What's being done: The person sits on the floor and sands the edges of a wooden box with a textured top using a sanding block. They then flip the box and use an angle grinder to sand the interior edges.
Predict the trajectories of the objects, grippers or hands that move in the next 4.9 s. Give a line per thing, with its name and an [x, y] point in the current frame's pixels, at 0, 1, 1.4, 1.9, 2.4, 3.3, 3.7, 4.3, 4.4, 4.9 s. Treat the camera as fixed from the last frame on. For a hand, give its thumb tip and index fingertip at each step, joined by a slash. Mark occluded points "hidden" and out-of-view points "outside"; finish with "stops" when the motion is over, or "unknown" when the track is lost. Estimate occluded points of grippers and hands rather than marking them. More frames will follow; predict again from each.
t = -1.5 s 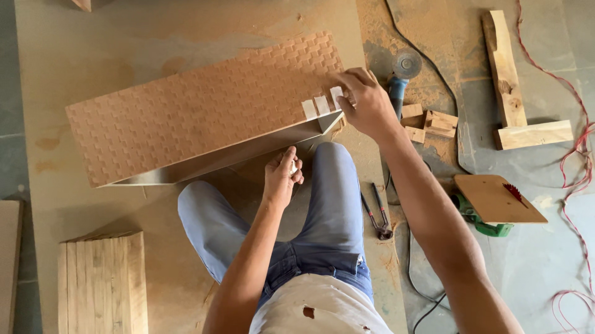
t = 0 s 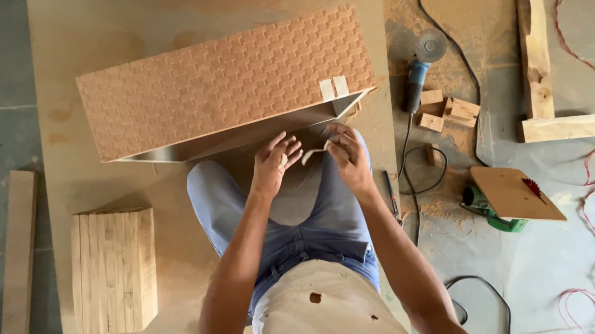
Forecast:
crumpled ball of masking tape: [284, 161] [296, 167] hidden hidden hidden hidden hidden hidden hidden [272, 136]
strip of masking tape: [340, 86] [340, 86] [340, 86] [340, 86] [340, 86] [331, 89] [336, 91] [335, 105] [337, 105] [320, 105]
left hand: [283, 143]/[287, 133] [267, 140]/[295, 122] [290, 131]/[318, 118] [267, 131]/[280, 156] [279, 131]/[284, 158] [283, 137]/[285, 162] [281, 136]/[283, 161] [280, 114]/[287, 138] [281, 113]/[286, 137] [285, 126]/[289, 135]
right hand: [332, 147]/[331, 145] [298, 167]/[291, 152] [301, 154]/[300, 145] [323, 101]/[346, 67] [320, 102]/[342, 70] [335, 91]/[341, 79] [348, 78]/[342, 70] [345, 114]/[341, 111] [344, 115]/[341, 111] [327, 117]/[326, 113]

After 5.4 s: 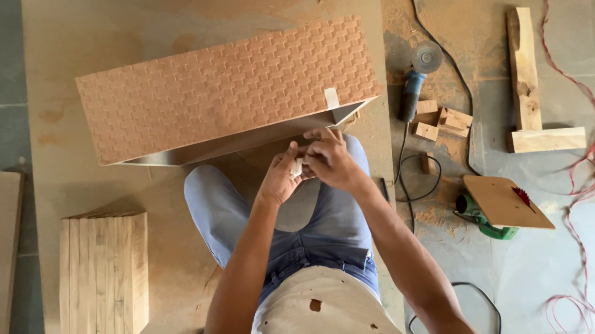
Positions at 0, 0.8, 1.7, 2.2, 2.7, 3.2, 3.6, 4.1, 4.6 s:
crumpled ball of masking tape: [297, 168] hidden hidden hidden hidden [282, 172] [306, 175] hidden hidden
strip of masking tape: [331, 97] [332, 93] [331, 90] [327, 94] [332, 116] [325, 166] hidden hidden hidden
left hand: [291, 144]/[311, 149] [290, 136]/[302, 144] [289, 133]/[296, 150] [290, 137]/[297, 153] [285, 141]/[291, 155] [283, 151]/[295, 149] [301, 150]/[318, 143] [296, 147]/[303, 138] [292, 148]/[304, 144]
right hand: [311, 159]/[313, 158] [321, 114]/[335, 80] [316, 112]/[332, 82] [328, 90]/[328, 86] [340, 129]/[335, 122] [338, 165]/[334, 166] [313, 168]/[309, 158] [315, 158]/[313, 155] [349, 154]/[347, 182]

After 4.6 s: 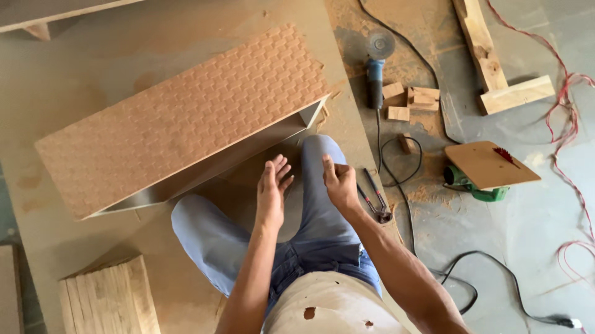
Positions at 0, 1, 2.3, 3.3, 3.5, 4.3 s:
wooden drawer box with textured front: [186, 125] [186, 125] [207, 125] [256, 127] [203, 115] [214, 139]
blue angle grinder: [376, 71] [376, 71] [376, 71] [376, 71] [376, 71] [384, 97]
left hand: [268, 164]/[280, 156] [202, 175]/[161, 144] [143, 137]/[123, 91] [266, 179]/[241, 184] [253, 148]/[236, 159] [269, 160]/[247, 164]
right hand: [324, 158]/[329, 184] [333, 140]/[326, 132] [258, 154]/[257, 161] [258, 93]/[247, 65] [292, 83]/[278, 65] [387, 106]/[384, 109]

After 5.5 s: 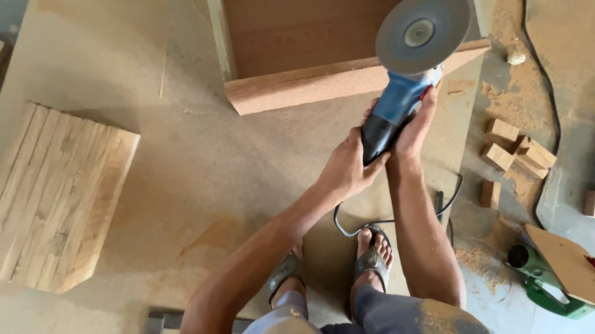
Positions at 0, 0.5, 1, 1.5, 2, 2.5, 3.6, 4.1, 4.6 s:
wooden drawer box with textured front: [339, 37] [339, 37] [293, 54] [330, 48] [331, 52] [331, 58] stops
blue angle grinder: [402, 96] [428, 79] [400, 64] [326, 130] [303, 131] [343, 125] [364, 128] [331, 137] [326, 141]
left hand: [387, 155]/[362, 135] [351, 161]/[326, 153] [269, 126]/[264, 114] [229, 105]/[249, 77] [229, 111]/[251, 81] [260, 117]/[234, 76] [254, 142]/[265, 113] [236, 157]/[234, 128] [243, 163]/[238, 126]
right hand: [443, 92]/[387, 92] [420, 89]/[415, 67] [378, 83]/[394, 55] [313, 140]/[334, 123] [292, 143]/[311, 124] [326, 134]/[348, 117] [350, 137]/[370, 122] [323, 147]/[340, 129] [319, 152]/[335, 134]

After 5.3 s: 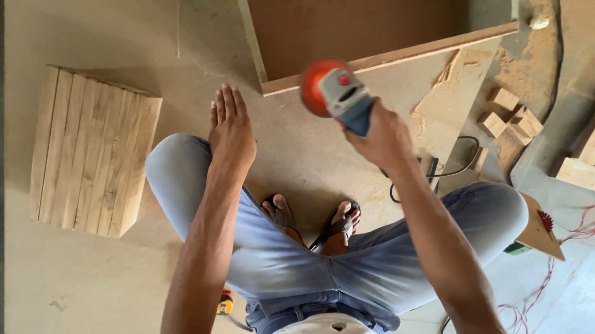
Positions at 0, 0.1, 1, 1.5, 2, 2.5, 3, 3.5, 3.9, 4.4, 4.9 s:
wooden drawer box with textured front: [372, 28] [372, 28] [354, 33] [365, 30] [358, 27] [362, 30] [361, 29] [350, 26] [360, 26] [351, 24] [328, 18]
blue angle grinder: [355, 113] [335, 118] [430, 103] [350, 122] [410, 107] [408, 108] [391, 113] [435, 101] [351, 114] [450, 93] [371, 115]
left hand: [238, 130]/[232, 89] [238, 129]/[228, 89] [280, 121]/[286, 85] [263, 130]/[266, 96] [265, 131]/[267, 98] [268, 132]/[266, 98] [267, 133]/[264, 97] [272, 130]/[268, 96] [267, 129]/[247, 94] [296, 81]/[297, 73] [246, 75]/[238, 46]
right hand: [346, 131]/[367, 112] [326, 133]/[347, 112] [410, 117]/[436, 98] [343, 137]/[364, 119] [396, 123]/[420, 105] [391, 123]/[416, 105] [380, 129]/[403, 111] [415, 114]/[442, 99] [345, 133]/[366, 115] [430, 108]/[456, 91] [358, 126]/[384, 117]

